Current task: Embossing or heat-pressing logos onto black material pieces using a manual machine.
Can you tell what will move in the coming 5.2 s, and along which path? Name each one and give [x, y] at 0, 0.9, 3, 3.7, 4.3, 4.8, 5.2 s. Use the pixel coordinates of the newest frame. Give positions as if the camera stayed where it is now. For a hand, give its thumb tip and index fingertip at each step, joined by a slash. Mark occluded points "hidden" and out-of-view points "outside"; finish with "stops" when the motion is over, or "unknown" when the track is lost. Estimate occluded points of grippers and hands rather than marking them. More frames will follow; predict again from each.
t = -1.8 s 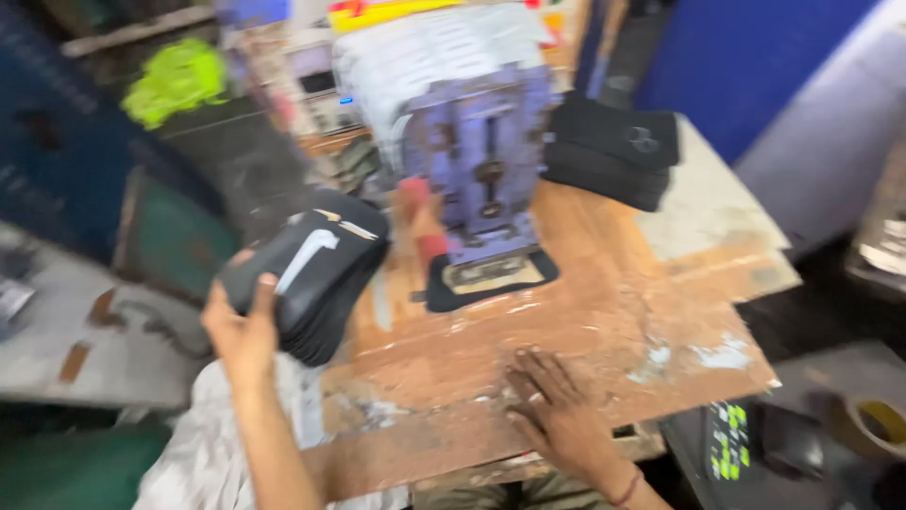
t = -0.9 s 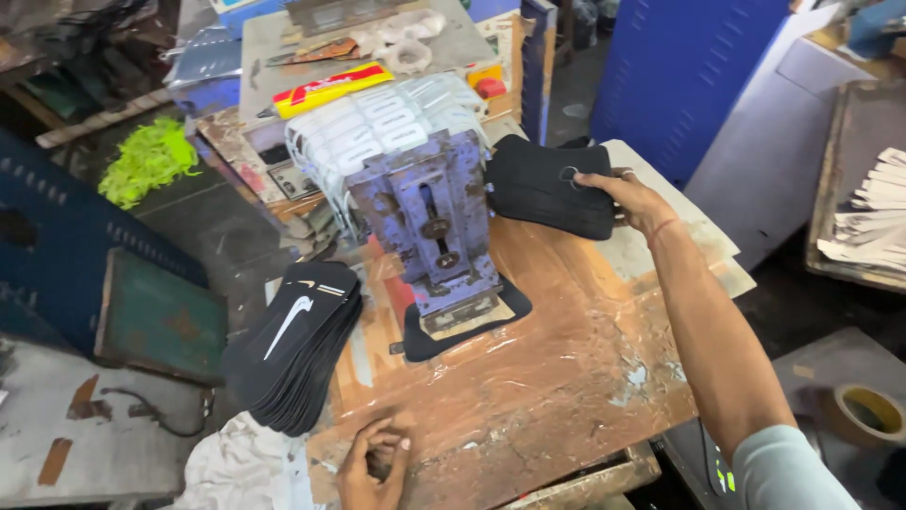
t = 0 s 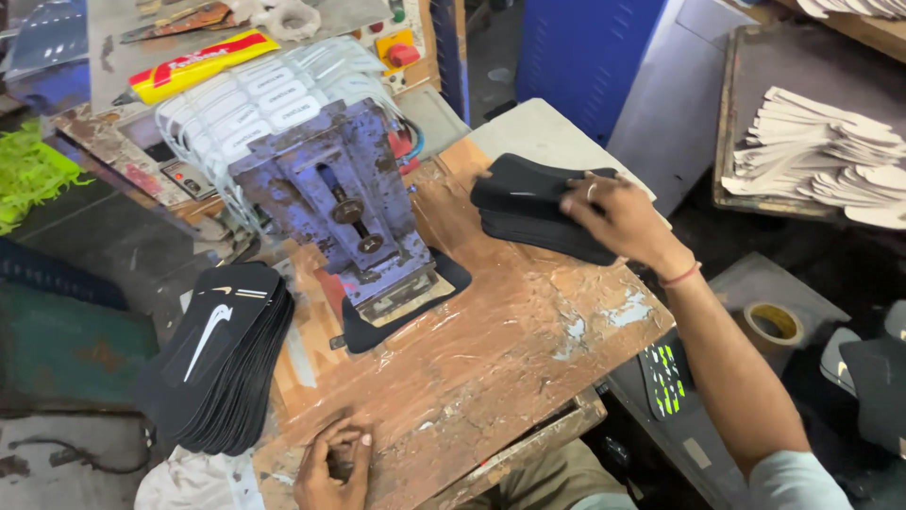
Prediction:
black logo piece marked 8: [541, 186] [522, 342] [469, 363] [399, 308] stops
black logo piece: [406, 302] [408, 321] [198, 341] stops
left hand: [366, 438]/[346, 421] [365, 356]/[360, 346] unknown
right hand: [568, 208]/[580, 198] [556, 346]/[541, 329] [476, 405]/[468, 384] [383, 401]/[373, 341] [436, 435]/[419, 382] [452, 437]/[441, 388] [521, 272]/[545, 220]

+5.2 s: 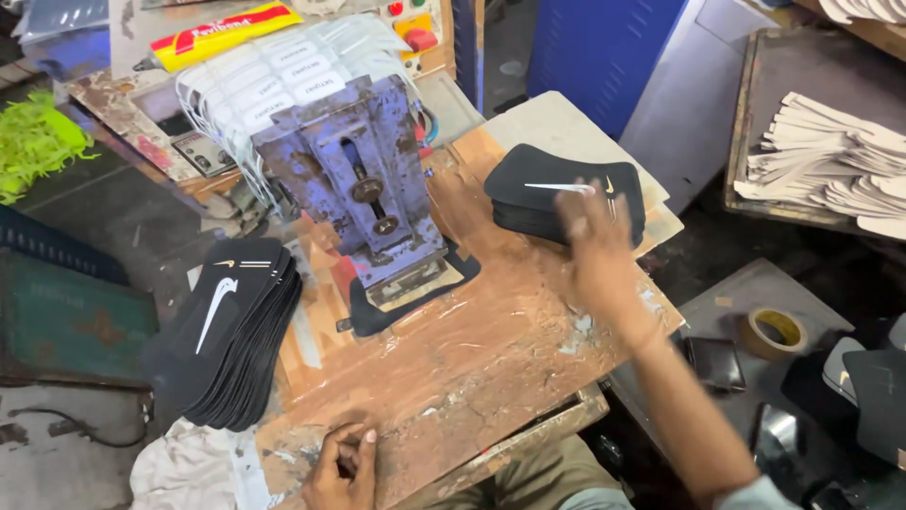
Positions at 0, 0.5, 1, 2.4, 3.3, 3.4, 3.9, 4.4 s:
black logo piece marked 8: [413, 288] [413, 288] [413, 288] [357, 443] [343, 426] [251, 384] [218, 147] [218, 147]
black logo piece: [563, 188] [491, 354] [480, 361] [403, 293] stops
black logo piece: hidden [571, 191] [571, 191] [571, 191] [571, 191] [571, 191] [571, 191] [509, 274]
left hand: [370, 433]/[356, 428] [370, 432]/[358, 425] [372, 435]/[360, 429] [318, 473]/[318, 468] [295, 464]/[296, 467] [216, 434]/[218, 434] [163, 229]/[174, 174] [353, 427]/[341, 410]
right hand: [534, 260]/[561, 208] [481, 397]/[476, 344] [465, 400]/[464, 351] [389, 374]/[378, 317] [462, 422]/[450, 379] [461, 420]/[451, 378] [513, 378]/[505, 353] [542, 300]/[517, 267]

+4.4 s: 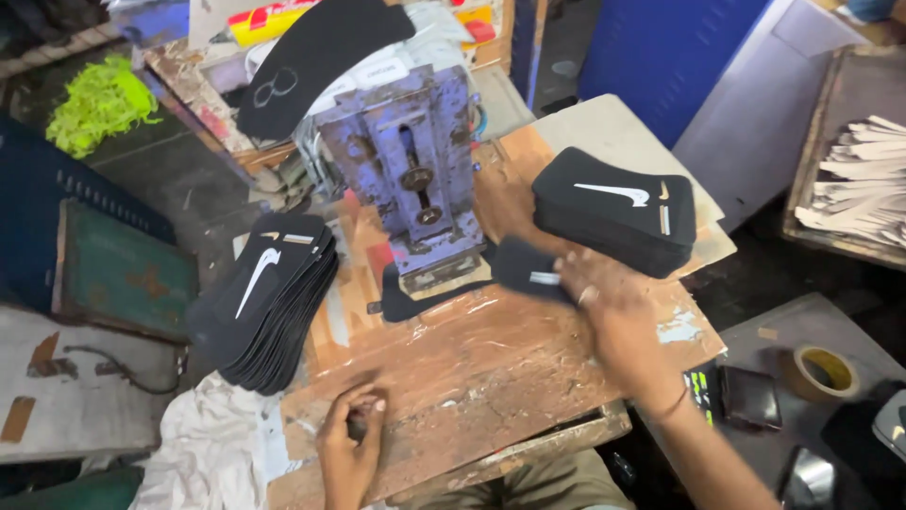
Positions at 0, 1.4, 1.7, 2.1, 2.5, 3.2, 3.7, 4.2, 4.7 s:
black logo piece: [439, 285] [396, 357] [351, 443] [368, 427] [368, 423] [243, 275] [241, 287] stops
black logo piece: [549, 273] [500, 374] [448, 287] [445, 286] stops
black logo piece: hidden [604, 330] [604, 330] [604, 330] [604, 330] [604, 330] [607, 338] [509, 346] [511, 348]
left hand: [379, 402]/[370, 384] [357, 386]/[346, 365] [330, 461]/[329, 448] [347, 436]/[348, 423] [345, 436]/[342, 421] [217, 299]/[182, 277] [350, 390]/[340, 377] [381, 390]/[368, 376] [378, 390]/[364, 373]
right hand: [582, 302]/[561, 266] [470, 467]/[467, 399] [427, 367]/[421, 310] [415, 370]/[409, 314] [471, 424]/[460, 371] [474, 415]/[465, 371] [562, 351]/[579, 320] [482, 396]/[478, 364] [486, 401]/[480, 367]

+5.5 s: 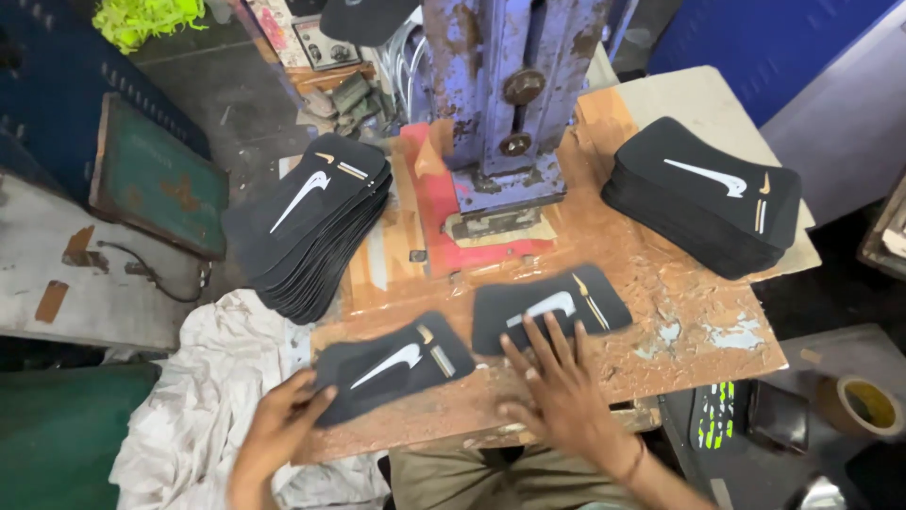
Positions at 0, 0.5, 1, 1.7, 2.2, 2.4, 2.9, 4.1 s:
black logo piece: [391, 368] [406, 369] [408, 367] [300, 193] stops
black logo piece: [549, 307] [501, 238] [498, 241] [498, 241] [498, 241] [498, 241] [498, 241] [381, 356]
black logo piece: [709, 178] [709, 178] [709, 178] [709, 178] [709, 178] [709, 178] [556, 315] [517, 269]
left hand: [340, 384]/[339, 365] [369, 376]/[368, 377] [372, 371]/[370, 360] [277, 217]/[221, 179] [504, 427]/[493, 361] [539, 451]/[536, 398] [419, 336]/[420, 340] [335, 393]/[335, 379]
right hand: [497, 402]/[506, 334] [444, 316]/[452, 262] [509, 375]/[507, 327] [510, 373]/[511, 330] [536, 371]/[535, 328] [665, 256]/[706, 202] [570, 357]/[578, 335] [475, 355]/[481, 289]

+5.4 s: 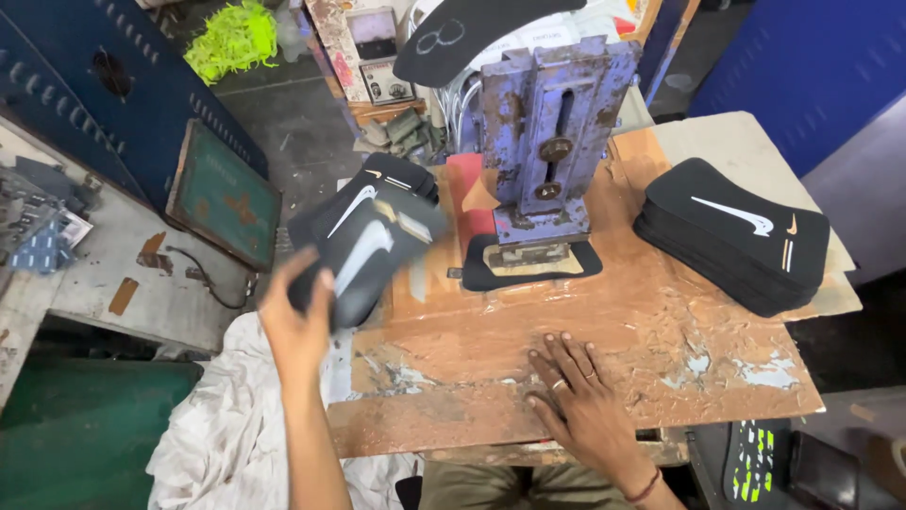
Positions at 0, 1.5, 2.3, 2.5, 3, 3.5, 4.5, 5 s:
black logo piece: [365, 255] [352, 226] [352, 226] [352, 226] [352, 226] [352, 226] hidden hidden
black logo piece: [531, 262] [531, 262] [425, 358] [413, 386] [426, 376] [425, 367] [357, 227] [357, 227]
black logo piece: [736, 217] [558, 336] [564, 340] [534, 269] [529, 260] stops
black logo piece: hidden [730, 212] [730, 212] [730, 212] [730, 212] [730, 212] [711, 217] [583, 336]
left hand: [332, 277]/[317, 255] [457, 345]/[455, 341] [382, 375]/[380, 356] [378, 399]/[381, 387] [392, 383]/[395, 368] [392, 382]/[393, 372] [439, 352]/[435, 339] [449, 347]/[443, 335]
right hand: [533, 401]/[535, 351] [546, 368]/[554, 338] [513, 423]/[519, 356] [487, 346]/[494, 286] [491, 354]/[495, 301] [533, 390]/[535, 345] [686, 245]/[706, 206] [554, 363]/[567, 337]

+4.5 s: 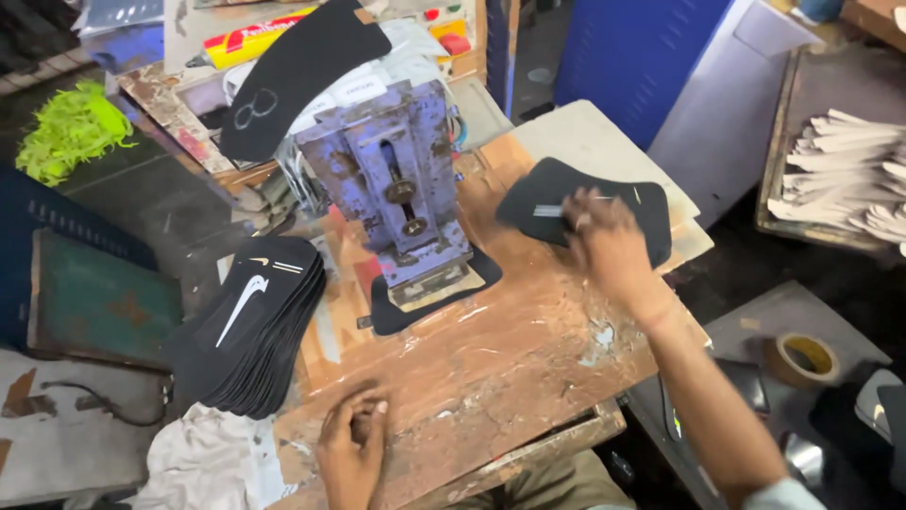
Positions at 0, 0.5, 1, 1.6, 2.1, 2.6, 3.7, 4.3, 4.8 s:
black logo piece: [436, 290] [436, 290] [436, 290] [356, 448] [376, 444] [377, 443] [237, 297] stops
black logo piece: [578, 208] [502, 345] [499, 347] [486, 341] [439, 288] stops
black logo piece: hidden [598, 203] [598, 203] [598, 203] [598, 203] [598, 203] [594, 213] [502, 347] [500, 353]
left hand: [372, 403]/[365, 391] [380, 396]/[371, 385] [371, 363]/[344, 341] [307, 471]/[303, 449] [338, 450]/[343, 445] [341, 450]/[341, 436] [354, 399]/[344, 382] [371, 398]/[363, 385] [378, 323]/[361, 307]
right hand: [566, 237]/[572, 198] [484, 380]/[489, 350] [482, 384]/[484, 354] [458, 437]/[449, 370] [403, 372]/[401, 317] [469, 417]/[461, 371] [579, 242]/[588, 201] [488, 379]/[496, 354] [485, 392]/[490, 362]

